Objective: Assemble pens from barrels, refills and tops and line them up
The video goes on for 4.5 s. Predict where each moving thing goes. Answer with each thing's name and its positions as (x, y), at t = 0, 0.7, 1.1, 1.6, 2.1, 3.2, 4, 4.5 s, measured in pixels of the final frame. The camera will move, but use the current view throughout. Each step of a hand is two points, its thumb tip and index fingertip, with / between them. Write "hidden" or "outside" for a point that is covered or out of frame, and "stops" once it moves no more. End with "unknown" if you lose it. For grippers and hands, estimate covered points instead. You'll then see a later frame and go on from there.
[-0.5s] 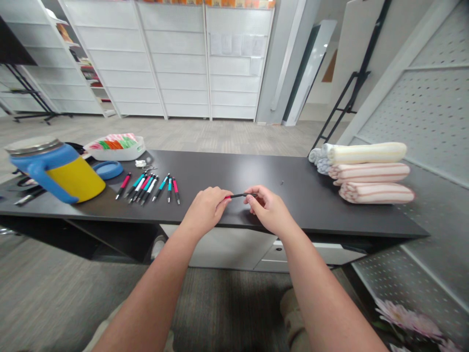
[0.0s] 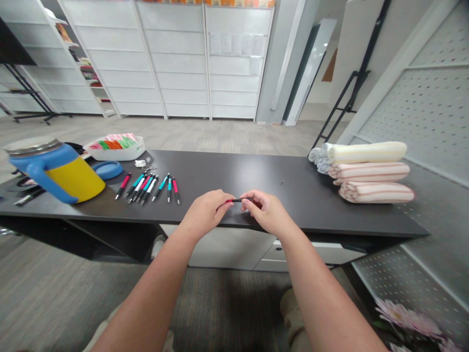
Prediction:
pink pen barrel with black grip: (232, 200) (242, 209) (244, 211) (245, 211) (236, 206) (235, 207) (234, 206) (215, 185)
left hand: (231, 204)/(234, 202) (242, 213)/(246, 210) (250, 219)/(252, 209) (251, 217)/(254, 209) (241, 209)/(242, 207) (240, 212)/(238, 205) (240, 209)/(242, 208) (217, 182)/(227, 186)
right hand: (243, 202)/(240, 201) (288, 181)/(258, 174) (275, 186)/(252, 175) (265, 192)/(250, 175) (255, 201)/(257, 196) (247, 211)/(253, 203) (249, 202)/(250, 198) (278, 186)/(284, 181)

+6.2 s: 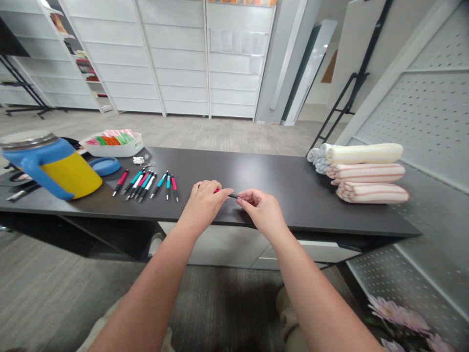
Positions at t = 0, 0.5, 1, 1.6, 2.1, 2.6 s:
left hand: (225, 198)/(230, 192) (226, 199)/(232, 194) (227, 199)/(233, 195) (225, 198)/(227, 198) (224, 202)/(223, 202) (224, 201)/(223, 201)
right hand: (238, 201)/(238, 198) (239, 200)/(236, 204) (239, 202)/(238, 207) (243, 201)/(243, 207) (241, 203)/(241, 210) (240, 205)/(238, 206)

